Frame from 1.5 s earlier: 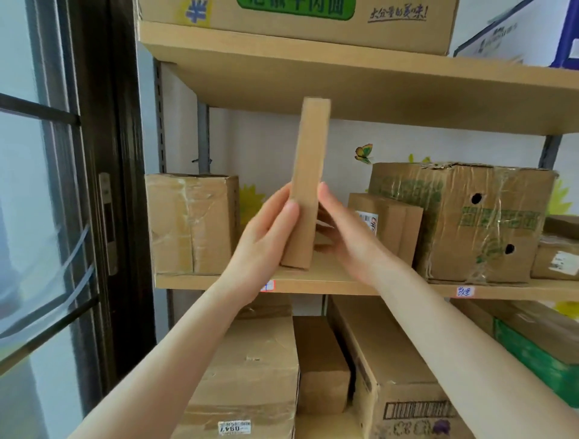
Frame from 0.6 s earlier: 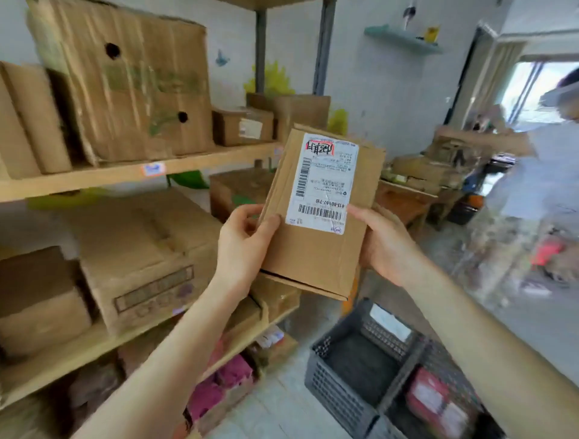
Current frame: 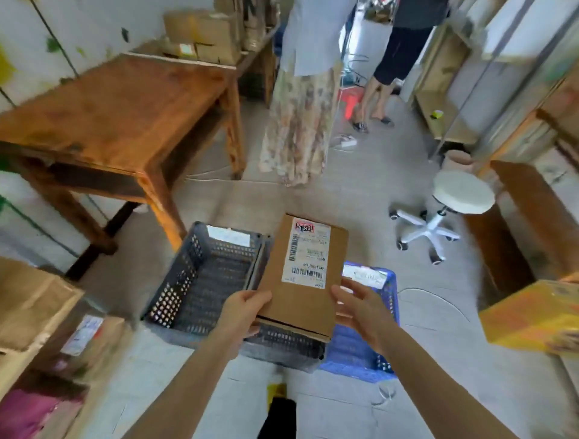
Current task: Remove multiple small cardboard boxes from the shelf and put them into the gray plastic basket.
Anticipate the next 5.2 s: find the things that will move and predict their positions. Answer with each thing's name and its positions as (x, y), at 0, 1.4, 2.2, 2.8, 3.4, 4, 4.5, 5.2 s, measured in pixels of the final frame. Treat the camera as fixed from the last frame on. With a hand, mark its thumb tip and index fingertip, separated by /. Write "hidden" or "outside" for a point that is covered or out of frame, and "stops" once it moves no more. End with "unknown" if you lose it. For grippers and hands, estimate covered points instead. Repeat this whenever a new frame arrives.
left hand: (270, 291)/(269, 294) (290, 291)/(294, 293) outside/(2, 335) unknown
right hand: (330, 289)/(326, 281) (310, 300)/(310, 305) (60, 286)/(59, 288) unknown

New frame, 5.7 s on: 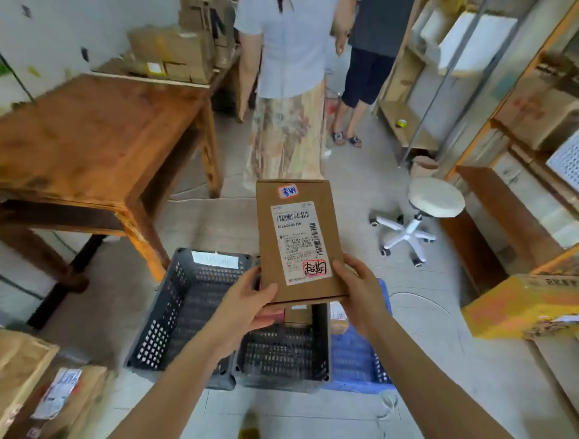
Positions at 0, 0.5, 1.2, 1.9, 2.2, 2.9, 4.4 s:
flat brown cardboard box with blue-lettered sticker: (299, 242) (296, 293) (299, 300) (291, 283) stops
left hand: (279, 285)/(272, 263) (279, 307)/(281, 313) (284, 322)/(287, 325) (203, 282)/(209, 284) outside unknown
right hand: (332, 263)/(332, 254) (310, 312)/(306, 315) (308, 322)/(307, 319) (247, 260)/(244, 261) (39, 298)/(37, 298) unknown

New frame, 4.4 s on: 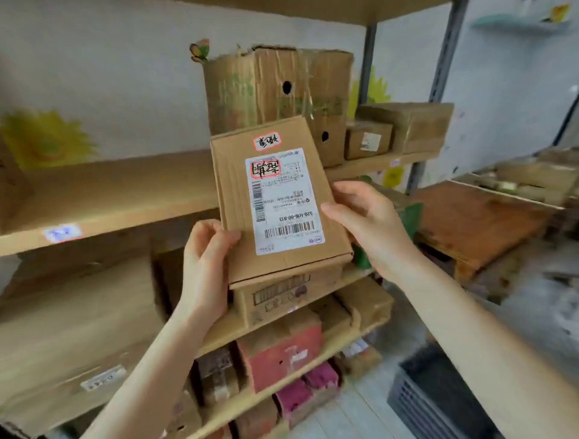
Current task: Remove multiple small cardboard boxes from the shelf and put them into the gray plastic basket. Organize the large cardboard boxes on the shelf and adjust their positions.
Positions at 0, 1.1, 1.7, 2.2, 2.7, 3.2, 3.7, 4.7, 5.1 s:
flat brown cardboard box with black-lettered sticker: (280, 201) outside outside outside outside hidden hidden hidden hidden
large cardboard box with holes and green print: (285, 95) (285, 95) (285, 95) (285, 95) (285, 95) (285, 95) (285, 95) (268, 125) (257, 119)
left hand: (237, 233)/(225, 240) outside outside outside (523, 347)/(533, 346) (398, 287)/(407, 288) (307, 181)/(296, 183) (253, 99)/(206, 74) (212, 52)/(180, 27)
right hand: (320, 204)/(323, 185) outside outside outside (555, 341)/(550, 344) (443, 261)/(435, 262) (378, 158)/(370, 159) (329, 48)/(326, 58) (333, 107)/(313, 104)

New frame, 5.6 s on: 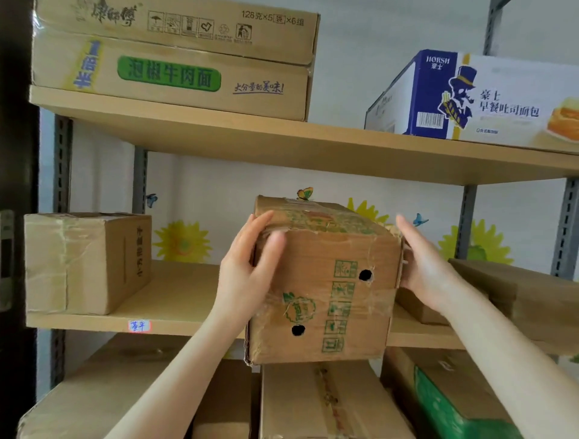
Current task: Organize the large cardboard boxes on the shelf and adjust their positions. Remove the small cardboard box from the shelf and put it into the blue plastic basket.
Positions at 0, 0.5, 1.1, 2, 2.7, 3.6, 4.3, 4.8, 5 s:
large cardboard box with holes and green print: (324, 285) (325, 281) (325, 266) (337, 283) (333, 267) (324, 265) stops
small cardboard box with two white labels: (421, 308) (421, 308) (421, 308) (421, 308) (421, 308) (421, 308) (451, 298) (447, 293) (453, 302)
left hand: (281, 233)/(276, 207) (251, 294)/(264, 304) (253, 256)/(266, 254) (293, 306)/(275, 257) (298, 288)/(283, 255) (338, 314)/(325, 297) (431, 290)/(430, 298) (430, 308)/(429, 307) (438, 319)/(431, 315)
right hand: (388, 215)/(368, 230) (399, 240)/(383, 239) (405, 286)/(390, 276) (404, 303)/(390, 295) (384, 281)/(370, 275) (415, 299)/(407, 297) (487, 286)/(476, 284) (492, 305)/(485, 292) (498, 312)/(490, 300)

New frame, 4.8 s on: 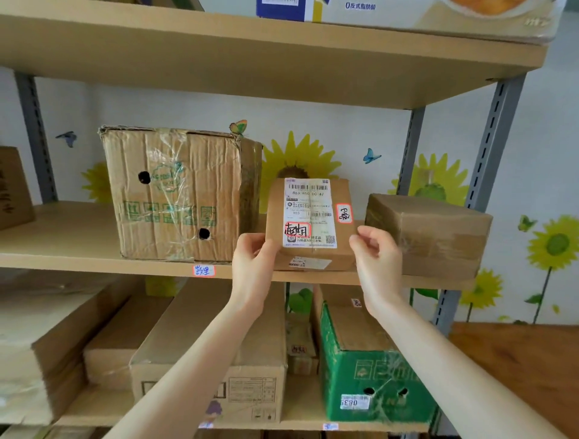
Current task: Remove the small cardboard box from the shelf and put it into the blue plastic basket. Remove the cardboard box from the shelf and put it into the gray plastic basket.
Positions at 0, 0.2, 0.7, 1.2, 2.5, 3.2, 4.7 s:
small cardboard box with two white labels: (310, 224) (310, 233) (315, 332) outside hidden hidden hidden
left hand: (275, 238)/(274, 237) (273, 249)/(270, 245) (271, 340)/(266, 331) outside unknown
right hand: (354, 235)/(356, 222) (354, 242)/(357, 230) (368, 345)/(374, 339) unknown

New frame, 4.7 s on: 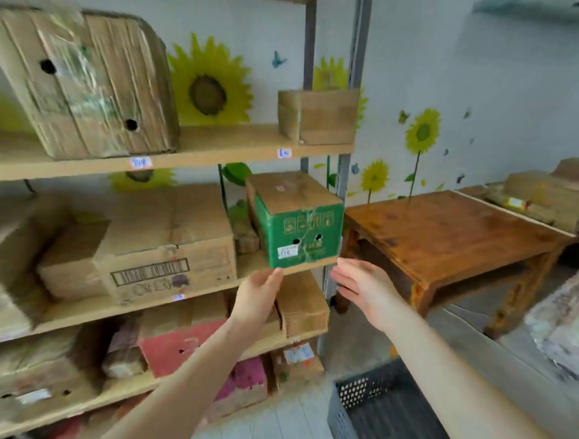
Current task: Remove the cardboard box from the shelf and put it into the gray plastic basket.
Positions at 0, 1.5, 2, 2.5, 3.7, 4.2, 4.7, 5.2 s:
medium taped brown cardboard box: (319, 116) (282, 72) (282, 67) (287, 77) outside outside outside outside
left hand: (279, 267)/(284, 272) (260, 66)/(270, 72) (270, 77)/(252, 79) (269, 84)/(250, 85) outside/(571, 412) outside outside outside
right hand: (337, 261)/(335, 259) (325, 90)/(316, 81) (311, 79)/(299, 83) (317, 86)/(308, 82) outside outside outside outside

